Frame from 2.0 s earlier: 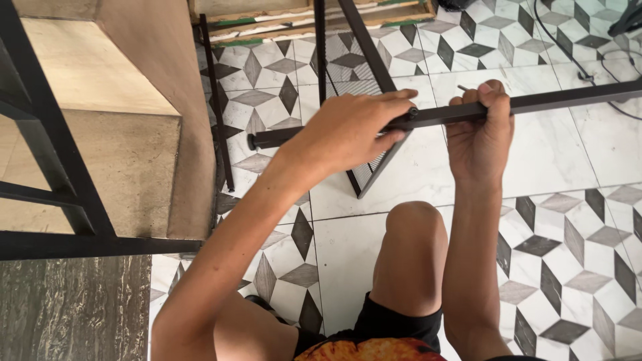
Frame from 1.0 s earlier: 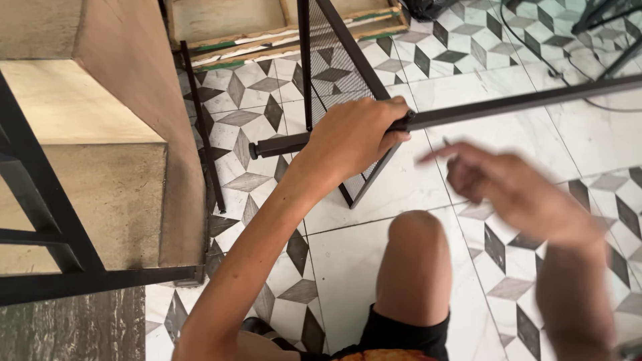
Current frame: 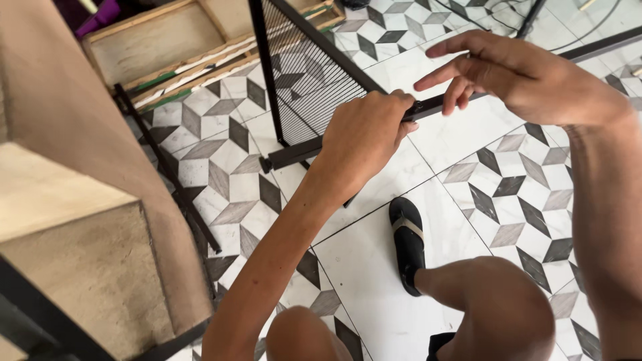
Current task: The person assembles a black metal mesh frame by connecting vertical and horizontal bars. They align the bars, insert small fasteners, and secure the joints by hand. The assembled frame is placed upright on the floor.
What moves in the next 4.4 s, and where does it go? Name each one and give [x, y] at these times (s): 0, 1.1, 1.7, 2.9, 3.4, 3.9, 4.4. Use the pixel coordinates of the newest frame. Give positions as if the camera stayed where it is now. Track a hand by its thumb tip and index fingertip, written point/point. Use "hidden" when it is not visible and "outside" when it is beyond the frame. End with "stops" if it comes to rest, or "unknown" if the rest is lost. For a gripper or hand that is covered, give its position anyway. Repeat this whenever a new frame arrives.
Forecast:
long black metal bar: [449, 100] [453, 86] [449, 84] [447, 87] [448, 87] [448, 91] [447, 95]
small silver Allen key: hidden [455, 89] [454, 87] [429, 61] [408, 82] [413, 90] [415, 95]
left hand: [415, 125]/[401, 120] [416, 113]/[402, 114] [420, 110]/[405, 108] [418, 114]/[402, 110] [418, 114]/[403, 111] [419, 117]/[404, 110] [420, 120]/[402, 114]
right hand: [473, 64]/[443, 52] [436, 86]/[443, 89] [433, 84]/[446, 89] [430, 89]/[434, 79] [427, 84]/[417, 75] [431, 93]/[427, 81] [432, 87]/[431, 84]

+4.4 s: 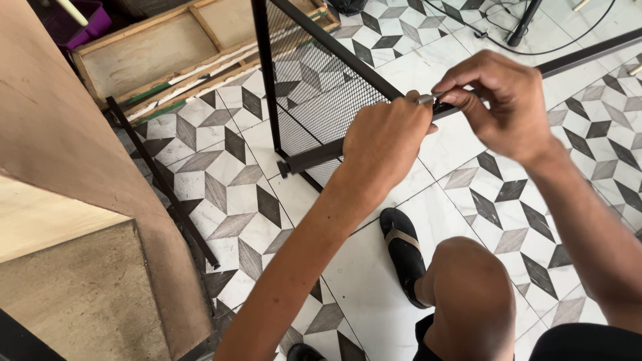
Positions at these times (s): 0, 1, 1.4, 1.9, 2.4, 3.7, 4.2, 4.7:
black metal mesh panel: [316, 100] [319, 100] [322, 103] [324, 101] [326, 98] [333, 108] [334, 105] [382, 84]
long black metal bar: [461, 98] [463, 94] [466, 96] [466, 93] [467, 86] [485, 76] [494, 63] [473, 55]
small silver Allen key: [428, 99] [463, 99] [445, 72] [419, 83] [413, 85] [426, 104] [441, 127] [443, 99]
left hand: [433, 124]/[415, 118] [432, 121]/[419, 116] [435, 121]/[419, 117] [439, 117]/[424, 113] [426, 115]/[420, 98] [432, 133]/[417, 112] [433, 128]/[433, 109] [407, 127]/[407, 104]
right hand: [445, 91]/[445, 88] [465, 104]/[455, 87] [453, 93]/[441, 82] [436, 91]/[430, 68] [431, 89]/[425, 83] [442, 99]/[442, 91] [433, 122]/[438, 116] [467, 103]/[468, 95]

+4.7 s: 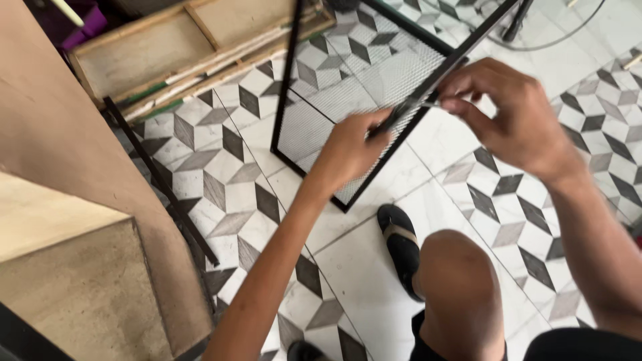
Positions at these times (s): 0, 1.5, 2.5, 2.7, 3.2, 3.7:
black metal mesh panel: [351, 95] [361, 114] [310, 119] [315, 120] [314, 124] [310, 125]
long black metal bar: [453, 58] [361, 75] [450, 40] [435, 44] [440, 52] [447, 53]
small silver Allen key: [426, 103] [298, 127] [349, 94] [350, 87] [351, 91] [355, 93]
left hand: [390, 134]/[389, 110] [319, 160]/[312, 132] [364, 124]/[360, 96] [365, 121]/[360, 96] [365, 126]/[362, 99] [369, 127]/[365, 99]
right hand: [451, 108]/[452, 98] [387, 131]/[386, 125] [338, 170]/[342, 164] [339, 171]/[345, 165] [334, 176]/[341, 171] [342, 201]/[352, 168]

